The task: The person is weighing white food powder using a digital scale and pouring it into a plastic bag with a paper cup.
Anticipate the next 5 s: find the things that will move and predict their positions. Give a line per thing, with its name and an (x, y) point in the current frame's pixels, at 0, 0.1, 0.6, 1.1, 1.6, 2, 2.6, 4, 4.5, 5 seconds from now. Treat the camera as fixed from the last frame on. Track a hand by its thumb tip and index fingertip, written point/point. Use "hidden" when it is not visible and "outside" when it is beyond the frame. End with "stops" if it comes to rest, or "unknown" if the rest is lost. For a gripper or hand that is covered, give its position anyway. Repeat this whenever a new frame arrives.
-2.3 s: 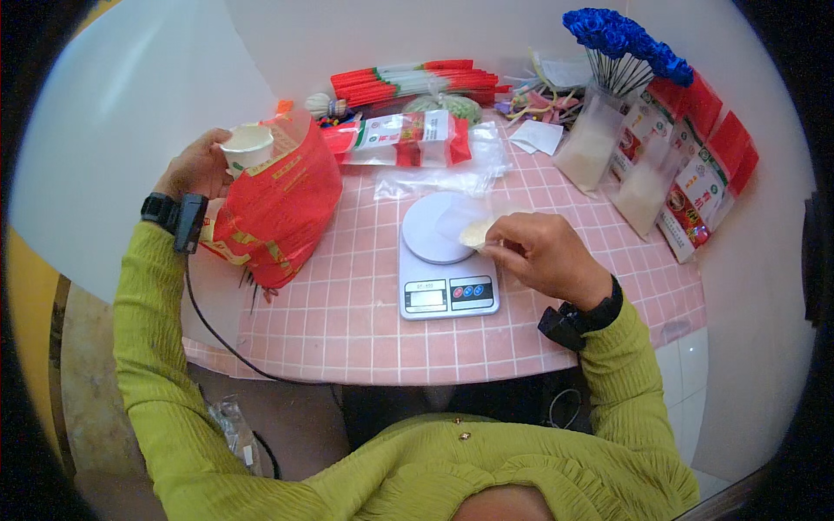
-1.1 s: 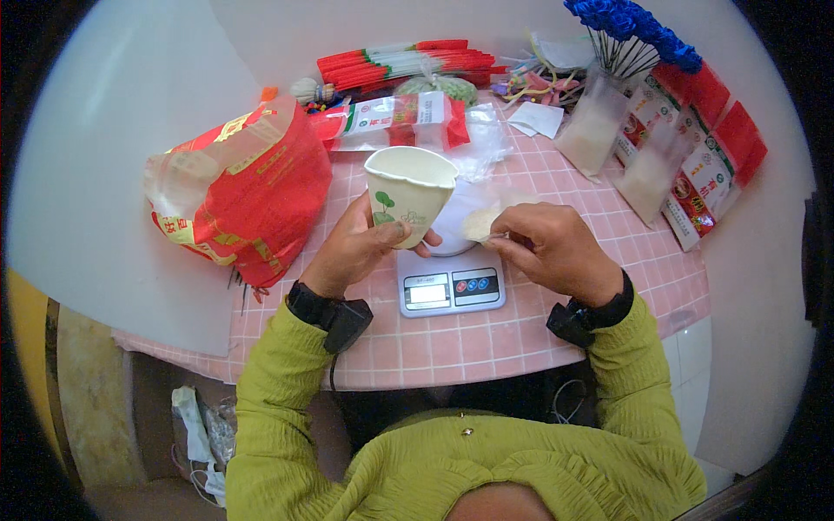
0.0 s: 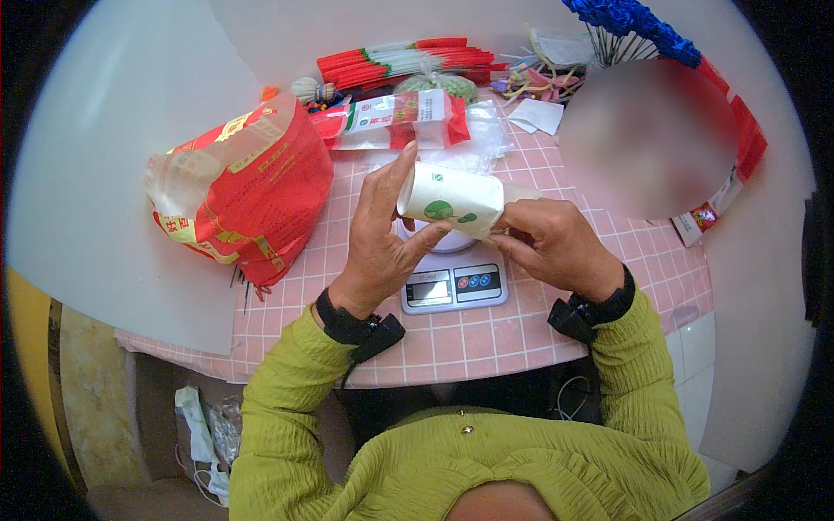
white paper cup with green leaf print: (451, 199) (451, 199) (401, 164) (370, 171) (382, 174) (386, 173) (388, 171) (372, 195) (363, 192) (363, 192)
clear plastic bag of white powder: (495, 224) (495, 224) (477, 212) (477, 213) (545, 177) (532, 160) (517, 192) stops
white paper tissue: (536, 116) (536, 116) (536, 116) (536, 116) (536, 116) (536, 116) (536, 116) (535, 105) (548, 193) (518, 251)
left hand: (454, 230)/(407, 145) (453, 230)/(407, 146) (386, 190)/(393, 162) (381, 195)/(377, 161) (399, 199)/(386, 168) (407, 199)/(394, 170) (404, 200)/(385, 171) (369, 183)/(350, 156) (400, 192)/(419, 203) (466, 225)/(466, 209)
right hand: (498, 241)/(495, 223) (497, 240)/(494, 222) (497, 239)/(505, 230) (499, 232)/(513, 224) (574, 152)/(587, 163) (565, 120)/(580, 131) (560, 120)/(566, 110) (554, 110)/(555, 111) (582, 175)/(571, 165) (545, 284)/(541, 222)

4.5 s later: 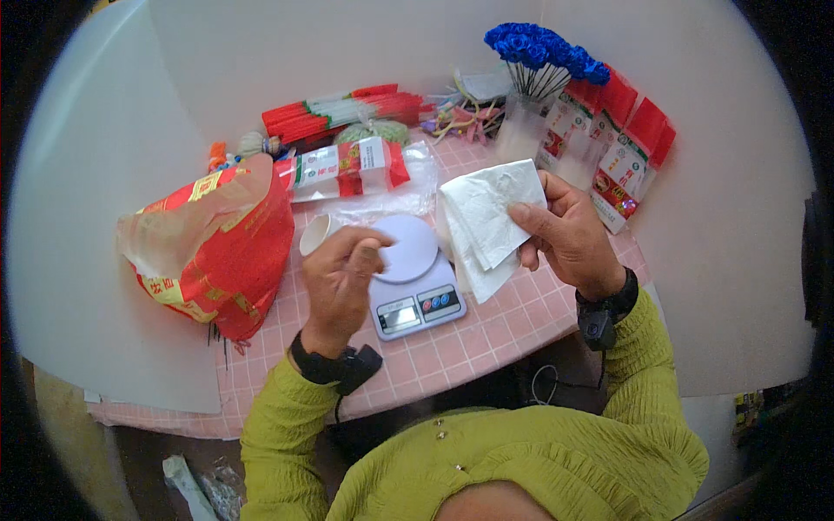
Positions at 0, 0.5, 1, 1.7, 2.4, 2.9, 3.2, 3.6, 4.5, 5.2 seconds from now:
clear plastic bag of white powder: (453, 260) (453, 260) (453, 260) (453, 260) (453, 260) (453, 260) (453, 260) (453, 260) (453, 260) (452, 230)
white paper tissue: (491, 221) (482, 269) (577, 375) (501, 283) hidden hidden hidden (494, 296) (462, 147) (456, 154)
left hand: (373, 238)/(385, 244) (437, 256)/(435, 245) (324, 483)/(312, 460) (369, 407)/(362, 388) (150, 452)/(160, 444) (106, 394)/(113, 392) (151, 419)/(168, 410) (247, 503)/(256, 481) (185, 491)/(180, 460) (338, 235)/(320, 207)
right hand: (516, 202)/(505, 195) (504, 288)/(491, 244) (610, 398)/(595, 381) (466, 399)/(476, 374) (547, 412)/(535, 411) (528, 414)/(513, 410) (509, 403)/(488, 402) (525, 286)/(511, 268) (483, 142)/(480, 146) (449, 218)/(461, 194)

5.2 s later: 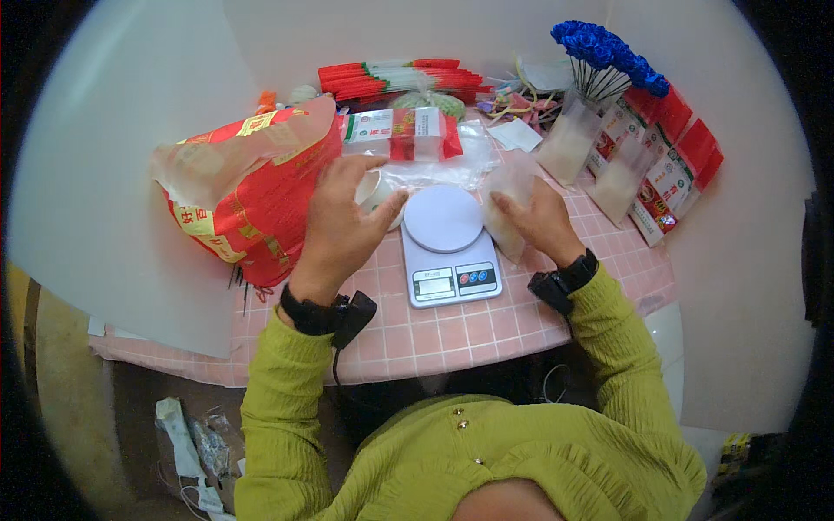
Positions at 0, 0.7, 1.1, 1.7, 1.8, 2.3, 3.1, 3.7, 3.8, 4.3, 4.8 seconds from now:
clear plastic bag of white powder: (507, 206) (456, 186) (447, 184) (434, 198) (432, 198) (383, 201) (379, 205) (390, 212) (389, 212) (426, 174) (464, 159)
left hand: (394, 190)/(381, 159) (372, 210)/(360, 175) (433, 217)/(398, 161) (418, 184)/(422, 174) (408, 183)/(413, 174) (348, 177)/(364, 172) (329, 183)/(365, 179) (335, 190)/(367, 183) (334, 190)/(365, 182) (381, 150)/(402, 153) (477, 185)/(451, 133)
right hand: (500, 198)/(514, 177) (471, 149)/(469, 150) (467, 164)/(459, 151) (495, 285)/(482, 263) (494, 286)/(481, 268) (485, 304)/(472, 279) (488, 171)/(472, 176) (474, 188)/(471, 190) (472, 191)/(470, 192) (448, 233)/(453, 175) (452, 216)/(468, 157)

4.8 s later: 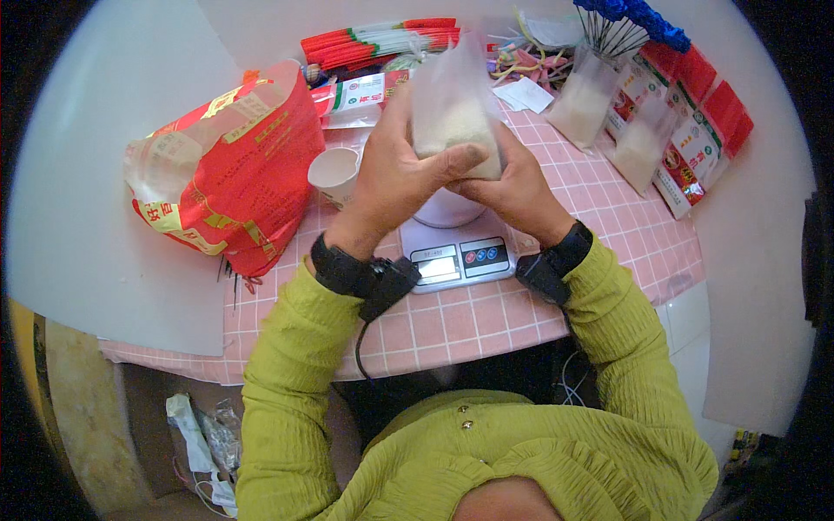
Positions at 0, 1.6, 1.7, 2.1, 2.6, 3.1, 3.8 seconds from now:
clear plastic bag of white powder: (453, 115) (429, 122) (429, 123) (437, 136) (443, 140) (443, 145) (436, 145)
left hand: (472, 144)/(438, 86) (445, 175)/(421, 134) (447, 177)/(420, 132) (444, 188)/(404, 120) (452, 190)/(427, 129) (455, 203)/(409, 120) (358, 138)/(365, 116)
right hand: (448, 184)/(464, 116) (451, 186)/(450, 131) (451, 184)/(451, 129) (455, 193)/(459, 124) (454, 191)/(457, 122) (454, 204)/(458, 118) (461, 174)/(461, 108)

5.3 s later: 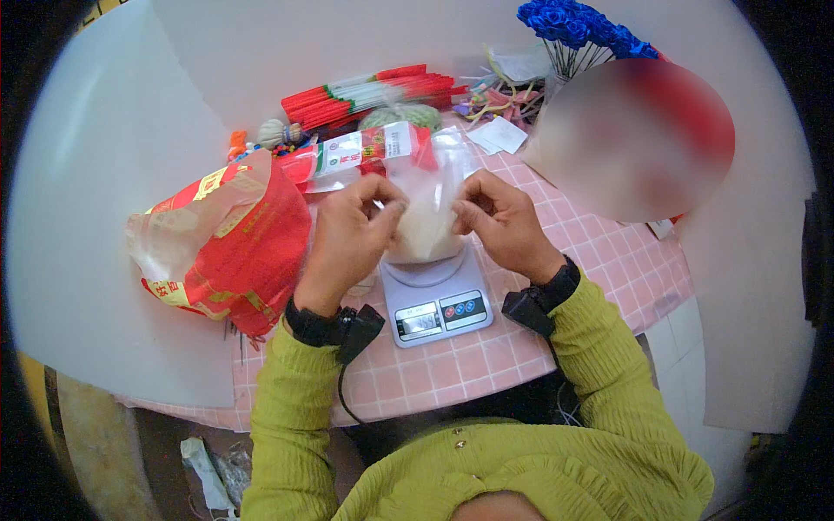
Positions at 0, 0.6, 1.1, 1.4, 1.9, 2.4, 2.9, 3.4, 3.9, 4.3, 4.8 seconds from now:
white paper cup with green leaf print: (320, 245) (320, 245) (320, 245) (320, 245) (320, 245) (320, 245) (331, 263) (176, 202) hidden hidden hidden
clear plastic bag of white powder: (425, 208) (490, 204) (472, 199) (464, 193) (450, 190) (460, 198) stops
left hand: (400, 209)/(402, 196) (453, 180)/(451, 181) (438, 168)/(441, 167) (436, 163)/(435, 162) (392, 167)/(384, 145) (323, 289)/(306, 257) (325, 290)/(322, 278) (150, 217)/(149, 198) (231, 225)/(231, 217) (236, 222)/(238, 218) (268, 194)/(271, 195)
right hand: (458, 204)/(462, 204) (524, 214)/(526, 207) (504, 212)/(508, 210) (497, 210)/(505, 205) (467, 233)/(494, 214) (479, 194)/(500, 203) (489, 175)/(493, 196) (489, 176)/(492, 196) (479, 193)/(483, 202) stops

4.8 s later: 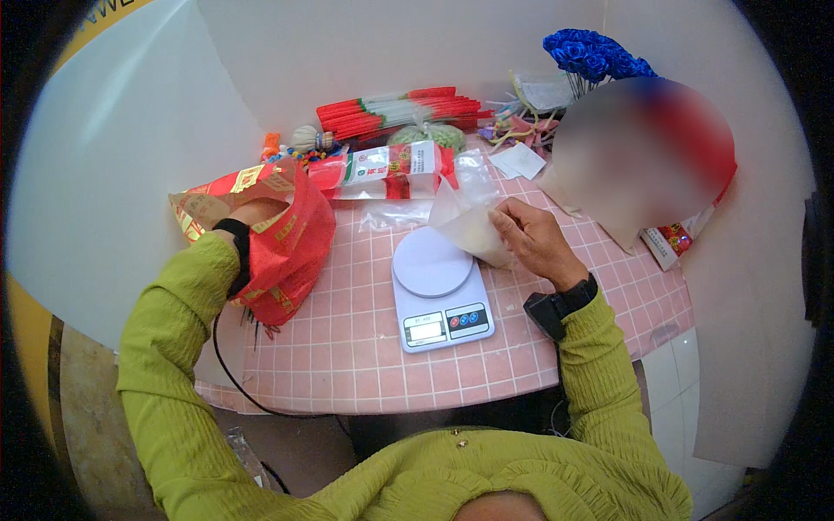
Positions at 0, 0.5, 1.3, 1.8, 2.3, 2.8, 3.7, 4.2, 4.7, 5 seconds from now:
white paper cup with green leaf print: hidden (266, 204) (389, 152) (430, 167) (464, 170) (413, 152) (380, 229) (385, 232) (386, 235) (376, 230)
clear plastic bag of white powder: (470, 218) (470, 217) (467, 220) (472, 223) (479, 227) (465, 213) (448, 208) (450, 217) (448, 215) (442, 220)
left hand: (298, 197)/(300, 198) (264, 183)/(272, 191) (349, 110)/(384, 137) (449, 182)/(414, 150) (458, 210)/(466, 149) (427, 166)/(391, 142) (342, 226)/(377, 217) (346, 229)/(386, 219) (349, 231)/(386, 221) (339, 229)/(375, 216)
right hand: (492, 215)/(497, 223) (496, 215)/(501, 222) (488, 231)/(498, 223) (490, 233)/(500, 226) (489, 232)/(498, 225) (482, 245)/(500, 237) (474, 206)/(478, 217) (458, 232)/(477, 208) (463, 228)/(470, 220) (461, 240)/(469, 233)

